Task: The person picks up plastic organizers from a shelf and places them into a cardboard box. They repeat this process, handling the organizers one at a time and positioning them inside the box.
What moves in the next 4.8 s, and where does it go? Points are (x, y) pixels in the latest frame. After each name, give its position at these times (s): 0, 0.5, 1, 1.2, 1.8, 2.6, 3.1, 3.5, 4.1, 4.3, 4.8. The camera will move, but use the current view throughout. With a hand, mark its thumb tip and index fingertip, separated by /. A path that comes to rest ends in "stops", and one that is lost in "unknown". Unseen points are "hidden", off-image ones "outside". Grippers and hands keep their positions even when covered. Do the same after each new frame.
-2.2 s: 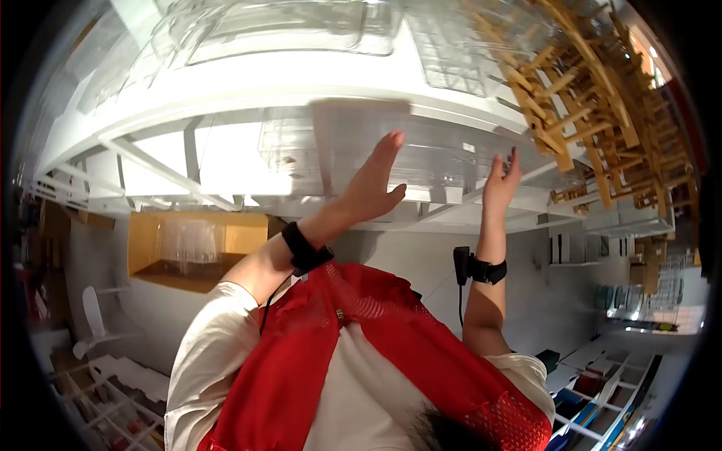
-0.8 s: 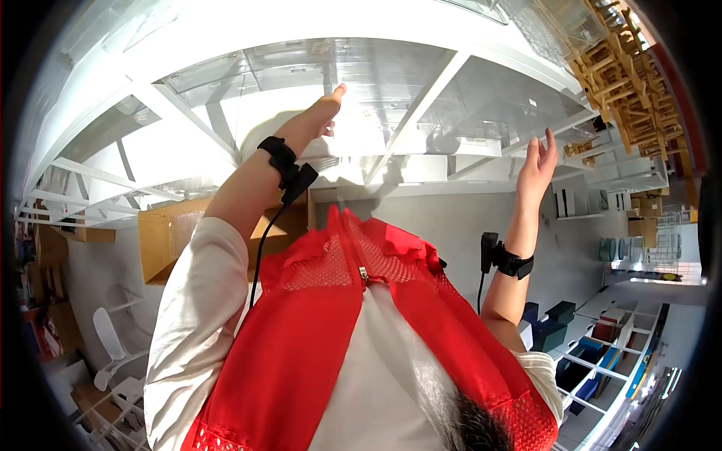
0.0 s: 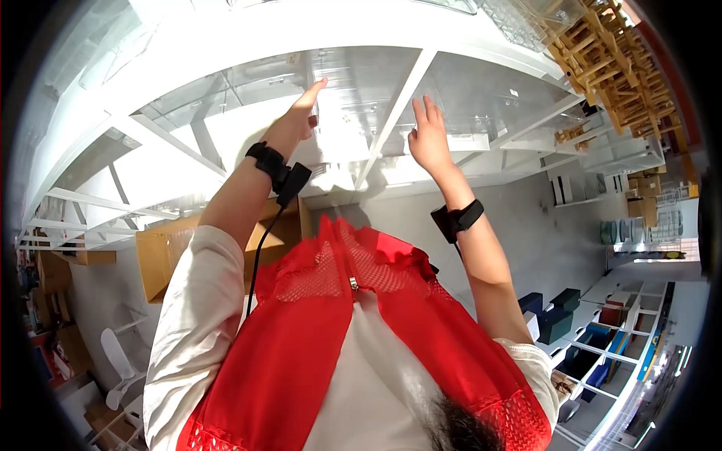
clear plastic drawer organizer: (352, 110) (338, 108) (293, 151) (290, 198) (318, 324) (241, 278) (245, 245) (248, 245) (254, 247) (260, 245) (254, 245)
left hand: (327, 76)/(324, 95) (287, 89)/(287, 100) (224, 170)/(228, 170) (233, 241)/(232, 231) (283, 363)/(300, 353) (189, 392)/(196, 384) (175, 299)/(169, 291) (181, 291)/(183, 286) stops
right hand: (418, 130)/(419, 102) (412, 144)/(418, 111) (390, 181)/(394, 159) (394, 179)/(379, 180) (344, 286)/(344, 298) (235, 274)/(243, 282) (243, 245)/(240, 250) (241, 253)/(246, 255) (250, 259)/(257, 264) (257, 261)/(263, 262) (256, 251)/(266, 245)

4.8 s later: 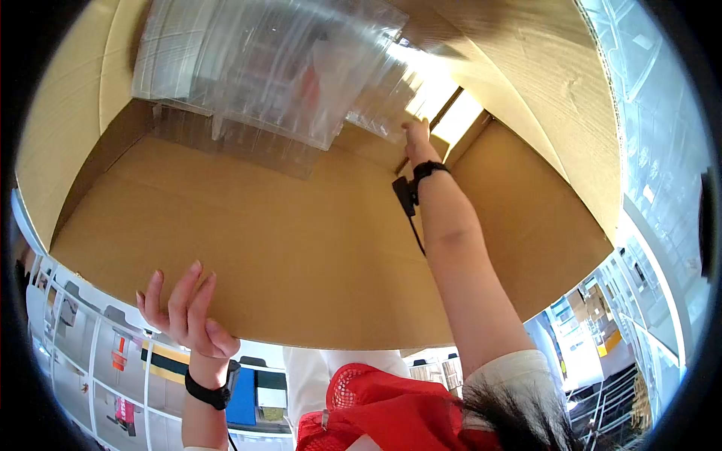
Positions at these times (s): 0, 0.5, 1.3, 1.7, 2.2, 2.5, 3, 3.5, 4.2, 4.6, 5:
clear plastic drawer organizer: (386, 96) (380, 87) (397, 70) stops
clear plastic organizer with narrow compartments: hidden hidden hidden hidden (681, 336) (682, 331) (684, 330) (682, 338) outside outside (470, 208)
left hand: (212, 322)/(205, 278) (212, 333)/(203, 281) outside/(138, 441) unknown
right hand: (398, 123)/(416, 119) (397, 137)/(410, 118) (450, 388)/(452, 382) (444, 396)/(439, 390) (507, 386)/(503, 379) (526, 376)/(521, 369) (530, 373)/(524, 365) (552, 358)/(550, 351) (586, 447)/(596, 415) outside (499, 241)/(469, 225)

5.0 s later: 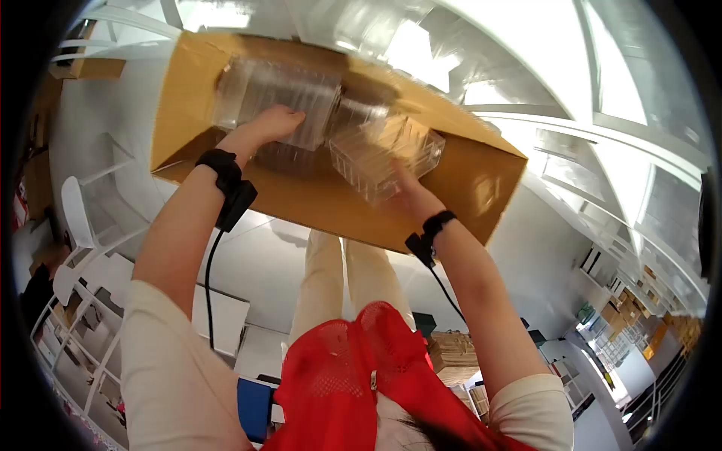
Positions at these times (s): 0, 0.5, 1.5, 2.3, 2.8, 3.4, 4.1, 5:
clear plastic organizer with narrow compartments: (384, 156) (354, 129) (360, 121) stops
left hand: (304, 114)/(290, 122) (310, 132)/(301, 116) (295, 138)/(287, 126) (168, 279)/(170, 261) (300, 279)/(294, 248) (488, 293)/(487, 265) unknown
right hand: (394, 159)/(391, 170) (366, 143)/(384, 138) (427, 147)/(423, 150) (444, 386)/(435, 377) (490, 391)/(483, 380) (499, 385)/(492, 376) (562, 352)/(556, 343) (620, 320)/(617, 309)

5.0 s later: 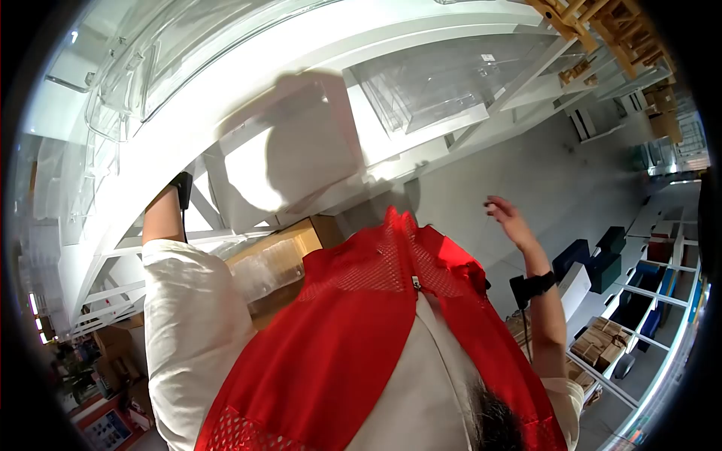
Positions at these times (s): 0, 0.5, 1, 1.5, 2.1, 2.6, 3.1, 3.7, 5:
large clear plastic drawer organizer: hidden (261, 136) (247, 182) (313, 270) (335, 351) (272, 379) (228, 344) (261, 278) (270, 271)
left hand: (183, 120)/(172, 113) (203, 146)/(192, 136) (225, 215)/(210, 185) (275, 316)/(269, 288) (301, 378)/(311, 364) (253, 393)/(261, 384) (206, 336)/(216, 326) (233, 291)/(237, 291) (212, 297)/(218, 296)
right hand: (494, 210)/(490, 202) (274, 125)/(274, 125) (251, 153)/(268, 132) (377, 255)/(358, 205) (384, 338)/(373, 315) (291, 369)/(299, 347) (227, 335)/(228, 322) (269, 277)/(278, 266) (263, 283)/(273, 275)

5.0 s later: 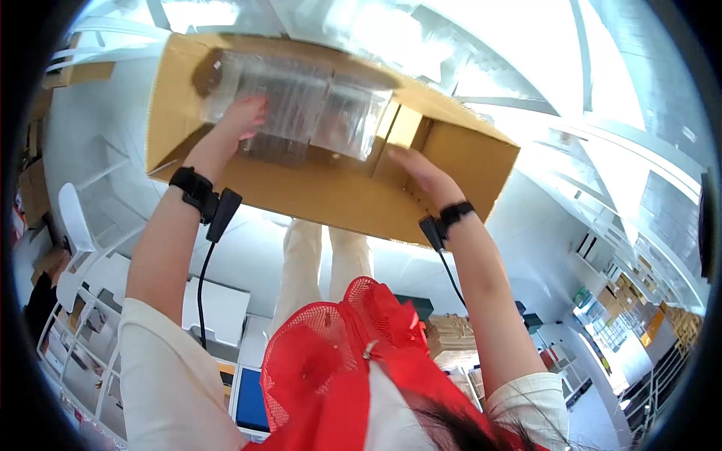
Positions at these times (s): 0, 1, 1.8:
left hand: (264, 99)/(267, 102) (350, 282)/(374, 270) (647, 302)/(645, 291)
right hand: (392, 153)/(398, 148) (389, 394)/(380, 388) (575, 380)/(575, 365)

